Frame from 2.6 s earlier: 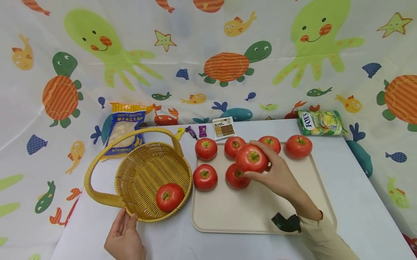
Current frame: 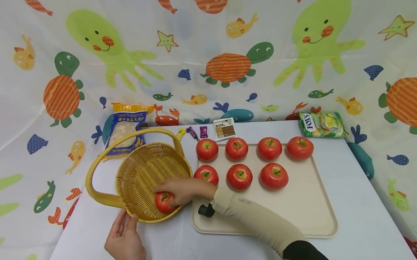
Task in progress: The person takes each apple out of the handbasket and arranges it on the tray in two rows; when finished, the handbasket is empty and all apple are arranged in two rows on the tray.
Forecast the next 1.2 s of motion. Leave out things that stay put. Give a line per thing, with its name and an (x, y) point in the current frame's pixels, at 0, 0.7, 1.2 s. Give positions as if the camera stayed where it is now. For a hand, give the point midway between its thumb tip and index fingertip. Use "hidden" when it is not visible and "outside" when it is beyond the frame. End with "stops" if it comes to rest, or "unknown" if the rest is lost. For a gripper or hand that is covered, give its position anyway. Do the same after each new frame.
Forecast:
red apple: (167, 200) (166, 193) (167, 182)
right hand: (156, 199) (156, 194) (157, 182)

